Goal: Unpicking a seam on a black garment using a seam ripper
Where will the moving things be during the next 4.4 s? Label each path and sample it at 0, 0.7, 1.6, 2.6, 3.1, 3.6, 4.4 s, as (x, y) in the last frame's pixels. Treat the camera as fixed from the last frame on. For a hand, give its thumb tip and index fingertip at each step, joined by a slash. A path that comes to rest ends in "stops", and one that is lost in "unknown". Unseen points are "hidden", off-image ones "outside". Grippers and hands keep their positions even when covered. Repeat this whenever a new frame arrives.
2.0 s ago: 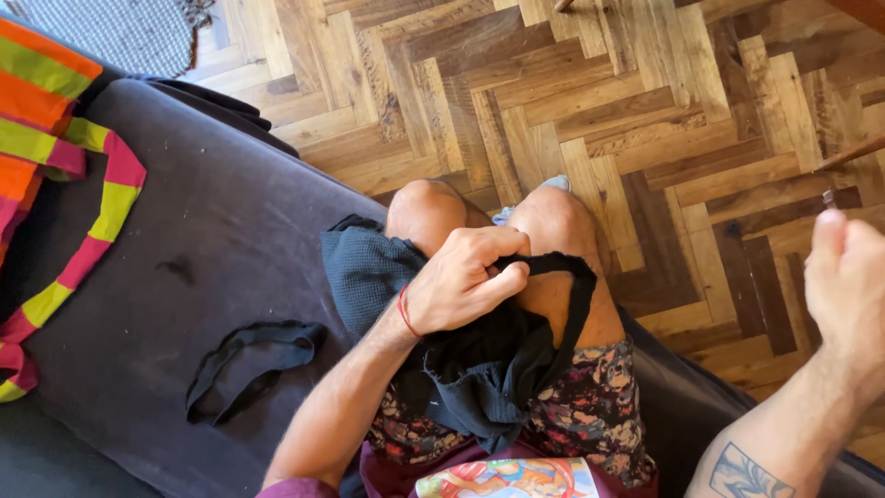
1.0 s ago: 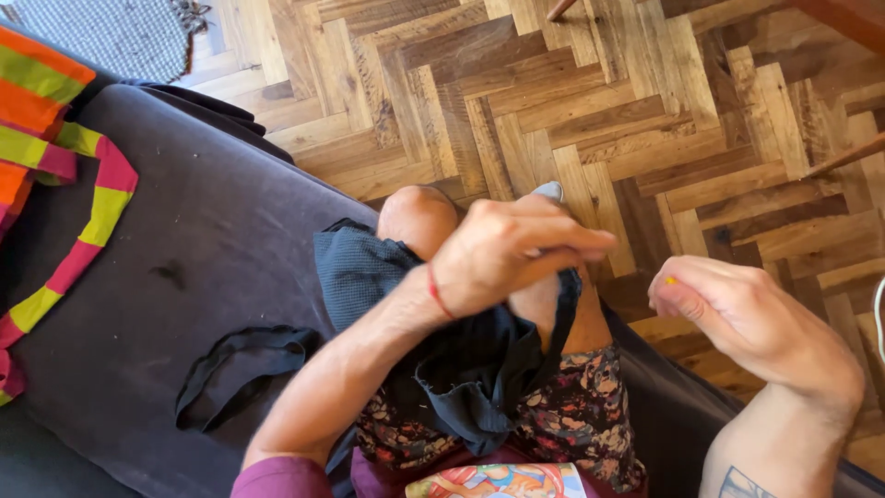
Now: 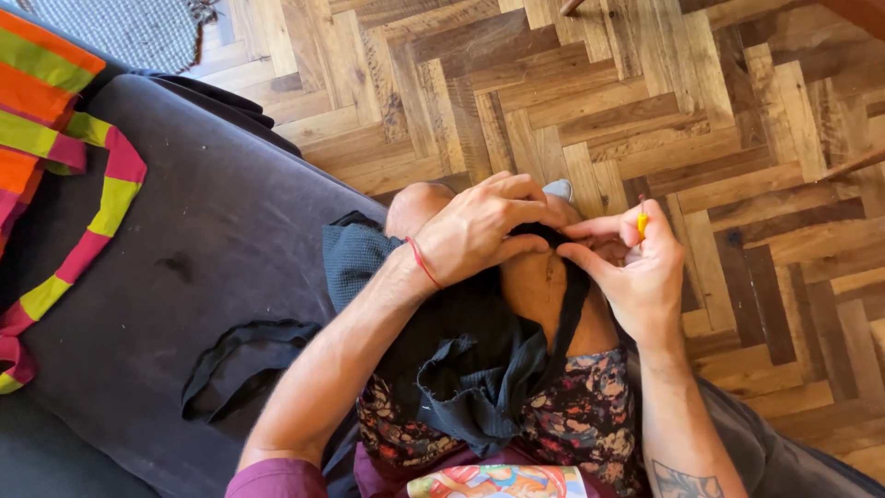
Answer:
yellow seam ripper: (642, 221) (651, 257) (708, 252) hidden hidden (566, 271) hidden
black fabric band: (571, 270) (565, 271) (571, 273) (554, 264) (539, 250) (473, 276) (5, 282)
left hand: (552, 247)/(563, 228) (537, 235)/(541, 232) (536, 233)/(538, 233) (522, 228)/(511, 239) (529, 195)/(522, 195) (416, 245)/(425, 216) outside
right hand: (560, 244)/(625, 245) (571, 273)/(637, 280) (629, 269)/(695, 280) outside (554, 224)/(550, 201) (555, 401)/(557, 314) (359, 214)/(363, 197)

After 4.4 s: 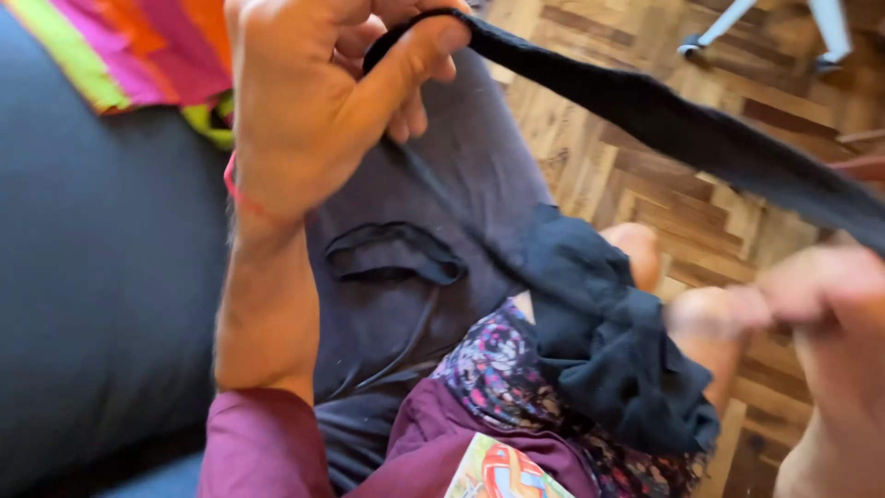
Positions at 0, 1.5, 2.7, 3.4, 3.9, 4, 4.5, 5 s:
yellow seam ripper: hidden (443, 265) (467, 172) (496, 148) (477, 156) (477, 159) (477, 169) (566, 155)
black fabric band: (622, 100) (391, 257) (401, 250) stops
black fabric band: (394, 249) (394, 249) (389, 196) (396, 195) (391, 197) (394, 199) (396, 206) (398, 216)
left hand: (448, 27)/(443, 28) (342, 283)/(344, 263) (305, 220)/(318, 206) (305, 230)/(297, 226) (300, 211)/(297, 211) (304, 213)/(302, 208) (303, 223)/(308, 217) (307, 225)/(308, 214)
right hand: (785, 206)/(790, 199) (467, 302)/(460, 262) (472, 198)/(452, 173) (487, 168)/(491, 159) (478, 185)/(487, 171) (480, 189)/(487, 172) (486, 201)/(490, 188) (535, 206)/(547, 178)

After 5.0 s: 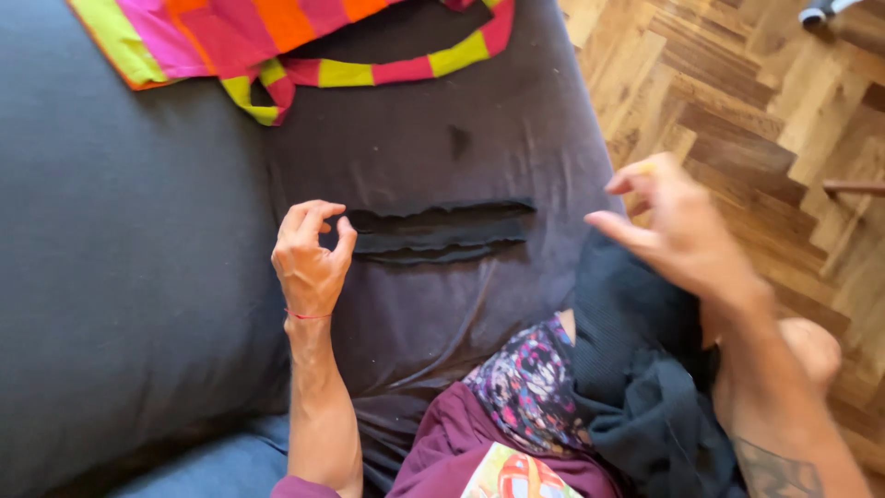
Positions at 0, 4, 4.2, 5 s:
black waffle-knit garment: (647, 373) outside (878, 436) (720, 410)
yellow seam ripper: (643, 169) hidden outside outside
left hand: (342, 222)/(344, 212) outside outside (743, 378)/(733, 384)
right hand: (597, 225)/(615, 193) outside outside outside

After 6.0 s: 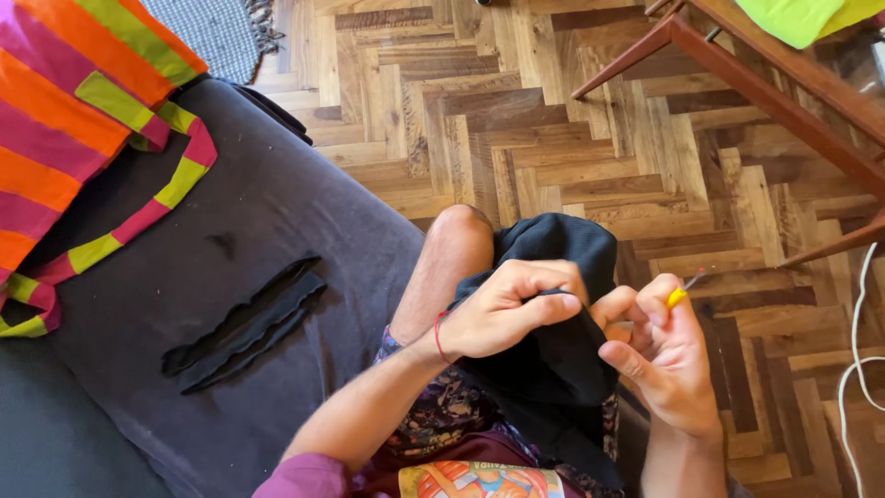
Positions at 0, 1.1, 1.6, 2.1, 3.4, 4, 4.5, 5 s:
black waffle-knit garment: (553, 339) (549, 277) (545, 264) (543, 261) (548, 273) (558, 273) stops
yellow seam ripper: (680, 293) (639, 295) (607, 365) (613, 363) (620, 314) (653, 320) (614, 397) (606, 389)
left hand: (579, 297)/(565, 324) (562, 338)/(560, 333) (575, 337)/(572, 332) (576, 338)/(573, 333) (566, 347)/(559, 360) (586, 358)/(569, 360) (578, 348)/(572, 345) (584, 351)/(570, 351)
right hand: (607, 344)/(657, 324) (581, 331)/(620, 323) (606, 356)/(592, 390) (623, 347)/(619, 404) (578, 352)/(603, 345) (608, 352)/(627, 350) (621, 380)/(583, 427) (619, 378)/(589, 430)

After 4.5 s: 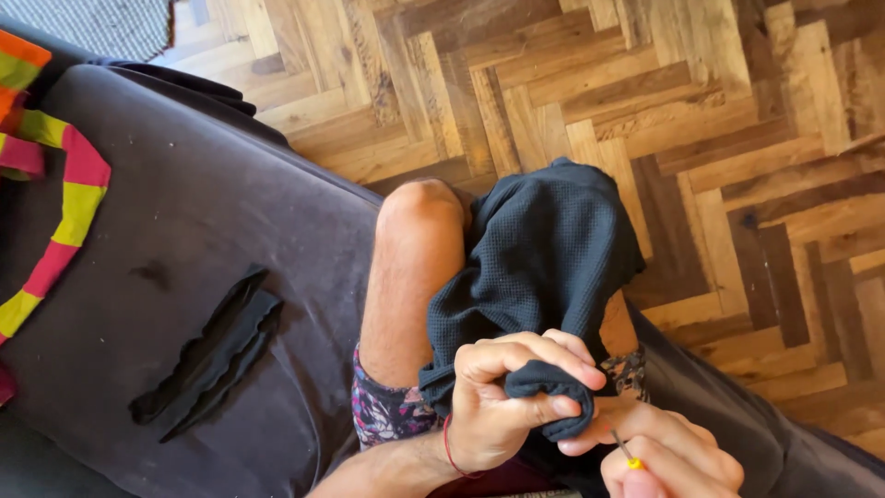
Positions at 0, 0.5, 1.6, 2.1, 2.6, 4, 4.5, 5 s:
yellow seam ripper: (632, 461) (619, 451) (622, 442) (616, 433) (619, 415) (642, 301) (619, 440) (608, 433)
left hand: (573, 409)/(565, 398) (582, 411)/(566, 402) (584, 406)/(571, 404) (585, 402)/(584, 394) (598, 408)/(585, 398) (575, 403)/(570, 390) (557, 392)/(559, 382) (565, 397)/(563, 387)
right hand: (638, 458)/(594, 485) (635, 459)/(602, 493) (638, 441)/(614, 492) (638, 433)/(590, 479) (642, 422)/(573, 451) (596, 380)/(623, 340) (626, 436)/(605, 471) (615, 432)/(596, 471)

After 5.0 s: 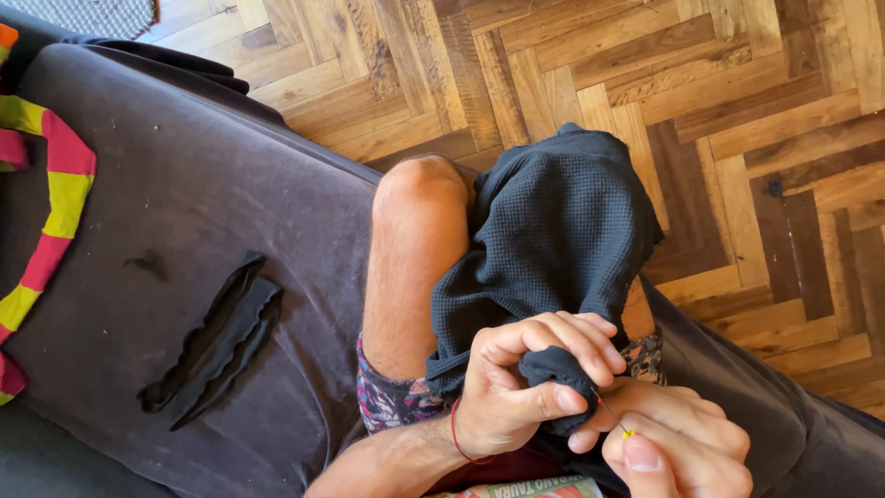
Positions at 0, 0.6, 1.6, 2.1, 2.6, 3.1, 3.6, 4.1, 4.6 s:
black waffle-knit garment: (549, 256) (550, 257) (549, 255) (549, 258) (545, 273) (539, 270) stops
yellow seam ripper: (626, 433) (620, 418) (627, 398) (758, 336) (746, 305) (734, 286) (753, 298) (677, 295) (642, 467)
left hand: (579, 398)/(576, 385) (582, 394)/(575, 382) (596, 412)/(599, 389) (607, 423)/(594, 398) (599, 421)/(596, 398) (590, 400)/(579, 380) (601, 417)/(590, 389) (577, 422)/(573, 404) (589, 421)/(578, 409)
right hand: (635, 436)/(612, 470) (635, 422)/(605, 462) (643, 410)/(573, 397) (626, 415)/(705, 369) (627, 397)/(704, 347) (624, 389)/(694, 327) (629, 385)/(708, 339) (601, 380)/(652, 343) (636, 458)/(627, 494)

